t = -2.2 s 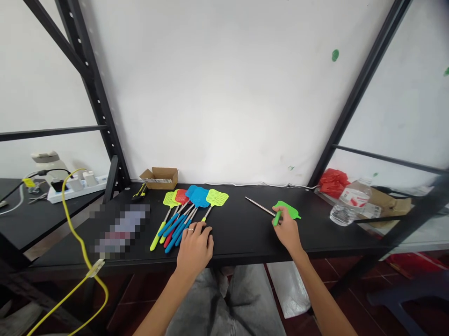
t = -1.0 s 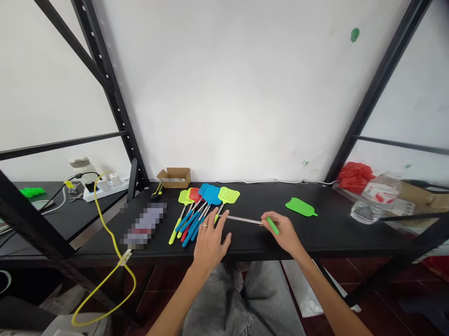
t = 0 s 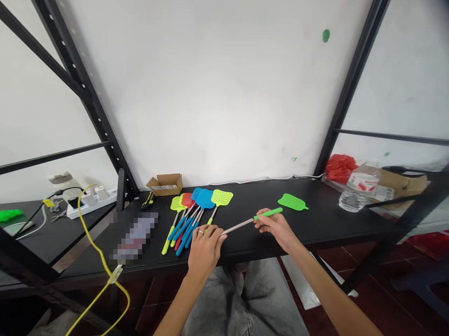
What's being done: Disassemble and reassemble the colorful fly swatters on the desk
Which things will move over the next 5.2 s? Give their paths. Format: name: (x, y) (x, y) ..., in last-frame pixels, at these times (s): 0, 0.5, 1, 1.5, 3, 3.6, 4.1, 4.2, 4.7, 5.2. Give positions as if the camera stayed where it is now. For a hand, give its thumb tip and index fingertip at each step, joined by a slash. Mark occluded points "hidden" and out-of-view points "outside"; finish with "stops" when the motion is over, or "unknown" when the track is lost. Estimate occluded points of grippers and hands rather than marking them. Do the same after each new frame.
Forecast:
green swatter head: (293, 202) (293, 202) (293, 202) (293, 202) (286, 202) (237, 229) (230, 236) stops
telescopic metal rod: (239, 226) (238, 227) (235, 229) (232, 227) (274, 193) (225, 215) (245, 201) (254, 195) (254, 228) (253, 226)
green handle grip: (269, 214) (266, 215) (259, 218) (254, 215) (294, 203) (250, 223) (264, 209) (270, 206) (277, 219) (278, 218)
left hand: (223, 235)/(225, 234) (223, 236)/(225, 235) (223, 236)/(224, 237) (223, 235)/(222, 238) (225, 236)/(226, 226) (236, 252)/(234, 231) (229, 246)/(231, 233) (225, 242)/(230, 230) stops
right hand: (259, 216)/(257, 216) (258, 217)/(254, 218) (252, 220)/(247, 216) (267, 210)/(263, 208) (297, 206)/(296, 211) (252, 222)/(247, 230) (269, 209)/(265, 208) (274, 206)/(272, 206) (273, 215)/(278, 221) (274, 213)/(278, 220)

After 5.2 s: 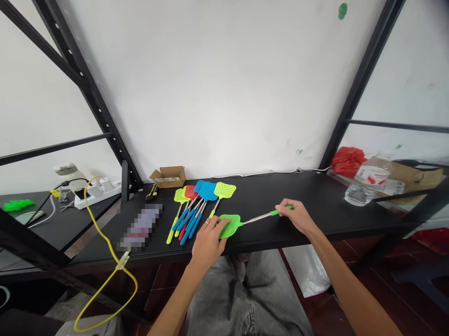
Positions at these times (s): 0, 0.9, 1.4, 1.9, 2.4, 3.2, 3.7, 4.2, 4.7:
green swatter head: (230, 225) (228, 224) (226, 223) (254, 186) (241, 187) (260, 185) (253, 182) (259, 182) (256, 187)
telescopic metal rod: (256, 218) (252, 221) (251, 219) (273, 192) (247, 202) (265, 197) (255, 194) (263, 193) (258, 196)
green handle grip: (281, 211) (284, 214) (279, 212) (291, 199) (257, 216) hidden hidden hidden hidden
yellow fly swatter: (217, 204) (217, 204) (217, 204) (217, 204) (226, 208) (257, 203) (254, 196) (257, 195) (249, 192)
red fly swatter: (189, 192) (189, 192) (189, 192) (188, 192) (187, 196) (190, 196) (190, 195) (193, 195) (202, 197)
blue fly swatter: (180, 219) (180, 219) (180, 219) (191, 217) (201, 215) (205, 214) (204, 215) (201, 214) (202, 209)
blue fly swatter: hidden hidden hidden hidden hidden (228, 225) (230, 219) (237, 229) (234, 226)
blue fly swatter: hidden hidden hidden hidden hidden (231, 225) (242, 227) (258, 227) (244, 223)
left hand: (225, 232)/(232, 221) (225, 230)/(231, 222) (223, 230)/(228, 220) (202, 220)/(199, 208) (233, 232)/(224, 216) (240, 231)/(227, 211) (220, 222)/(212, 209) (219, 222)/(204, 209) (237, 221)/(229, 203)
right hand: (277, 206)/(282, 213) (277, 212)/(284, 218) (275, 213)/(278, 218) (290, 198)/(286, 197) (251, 217)/(251, 209) (258, 216)/(253, 206) (234, 218)/(231, 203) (248, 219)/(242, 202) (233, 214)/(229, 198)

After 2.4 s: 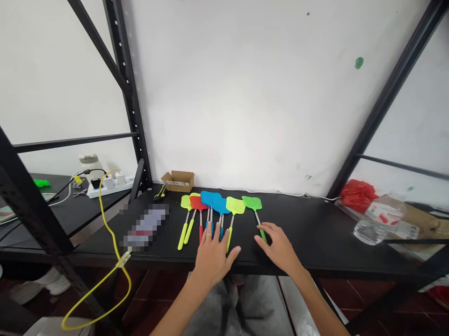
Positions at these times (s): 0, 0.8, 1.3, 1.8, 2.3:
green swatter head: (252, 203) (270, 203) (266, 200) (271, 201) (267, 204)
telescopic metal rod: (257, 218) (274, 217) (267, 212) (274, 212) (268, 214)
yellow fly swatter: (232, 221) (263, 221) (262, 214) (264, 213) (257, 208)
red fly swatter: (198, 203) (200, 203) (200, 202) (204, 202) (214, 205)
blue fly swatter: hidden (232, 240) (235, 233) (240, 245) (238, 242)
blue fly swatter: hidden (235, 240) (246, 244) (262, 247) (248, 240)
left hand: (237, 248)/(229, 229) (244, 248)/(233, 224) (225, 235)/(217, 219) (224, 235)/(210, 218) (242, 236)/(235, 217)
right hand: (257, 235)/(256, 227) (263, 235)/(258, 224) (240, 233)/(238, 217) (253, 236)/(249, 218) (239, 228)/(236, 212)

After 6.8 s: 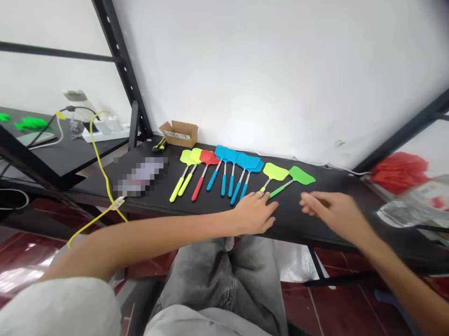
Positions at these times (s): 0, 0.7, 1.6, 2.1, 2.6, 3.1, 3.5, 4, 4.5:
green swatter head: (302, 175) (307, 157) (290, 185) (301, 182) (343, 184) (316, 186) (305, 192) (318, 189) (369, 197)
telescopic metal rod: (288, 183) (285, 178) (252, 207) (257, 210) (263, 203) (248, 206) (242, 206) (246, 206) (259, 206)
green handle grip: (277, 190) (270, 198) (243, 226) (215, 256) (188, 248) (163, 239) (157, 238) (153, 237) (146, 224)
yellow fly swatter: (267, 183) (232, 171) (223, 175) stops
red fly swatter: (208, 158) (200, 155) (194, 154) stops
blue fly swatter: (213, 180) (202, 179) (196, 178) stops
left hand: (277, 218)/(277, 204) (228, 191)/(231, 181) (252, 217)/(248, 223) (256, 216)/(246, 234) (241, 215)/(231, 224) (242, 215)/(238, 219) (240, 213)/(232, 220) (239, 213)/(233, 220) (226, 213)/(219, 218)

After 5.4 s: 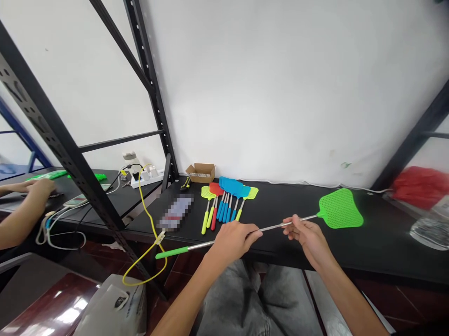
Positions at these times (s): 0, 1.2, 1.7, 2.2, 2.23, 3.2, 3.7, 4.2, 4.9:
green swatter head: (340, 209) (397, 207) (415, 216) (438, 220) (435, 221) (356, 215) (339, 212) (353, 213) (399, 227)
telescopic metal rod: (265, 229) (263, 222) (275, 219) (282, 217) (281, 216) (220, 204) (207, 202) (214, 204) (254, 210)
green handle grip: (173, 252) (162, 232) (171, 220) (159, 214) (158, 213) (126, 197) (125, 195) (132, 198) (151, 197)
left hand: (260, 232)/(255, 237) (241, 226)/(231, 236) (225, 222)/(220, 227) (207, 215)/(205, 217) (206, 213)/(205, 214) (200, 192)/(202, 199) (181, 191)/(181, 196) (169, 193)/(176, 197) (182, 191)/(182, 196)
right hand: (291, 216)/(283, 222) (350, 206)/(342, 211) (368, 211)/(362, 215) (383, 216)/(385, 218) (381, 216)/(382, 218) (316, 209)/(314, 205) (322, 211)/(316, 205) (343, 214)/(331, 206) (379, 219)/(362, 211)

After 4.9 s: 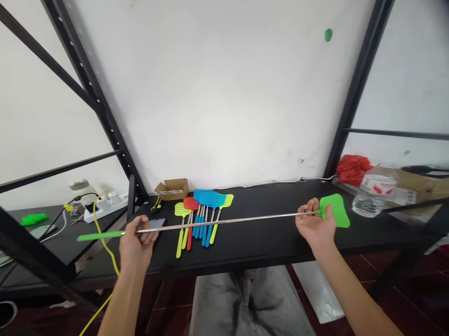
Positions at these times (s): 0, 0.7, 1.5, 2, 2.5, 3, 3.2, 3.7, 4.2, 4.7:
green swatter head: (335, 211) (350, 218) (325, 217) (338, 214) (344, 215) (329, 216) (325, 217) (329, 216) (305, 220) (262, 182)
telescopic metal rod: (224, 221) (229, 228) (234, 224) (257, 221) (263, 225) (265, 229) (266, 230) (268, 231) (268, 238) (258, 207)
green handle grip: (100, 235) (109, 240) (152, 231) (186, 231) (191, 237) (210, 242) (216, 244) (219, 246) (243, 253) (256, 238)
left hand: (144, 218)/(145, 223) (120, 224)/(125, 227) (167, 219)/(179, 229) (166, 216)/(170, 237) (182, 220)/(185, 243) (204, 226)/(206, 252) (210, 227)/(210, 255) (212, 230)/(207, 257) (239, 239)/(232, 260) (231, 236)/(233, 245)
right hand: (327, 205)/(315, 201) (333, 207)/(323, 201) (306, 202)/(288, 205) (319, 201)/(301, 199) (326, 203)/(309, 201) (309, 201)/(294, 206) (304, 203)/(289, 209) (309, 201)/(292, 208) (272, 215)/(257, 230) (256, 219)/(251, 217)

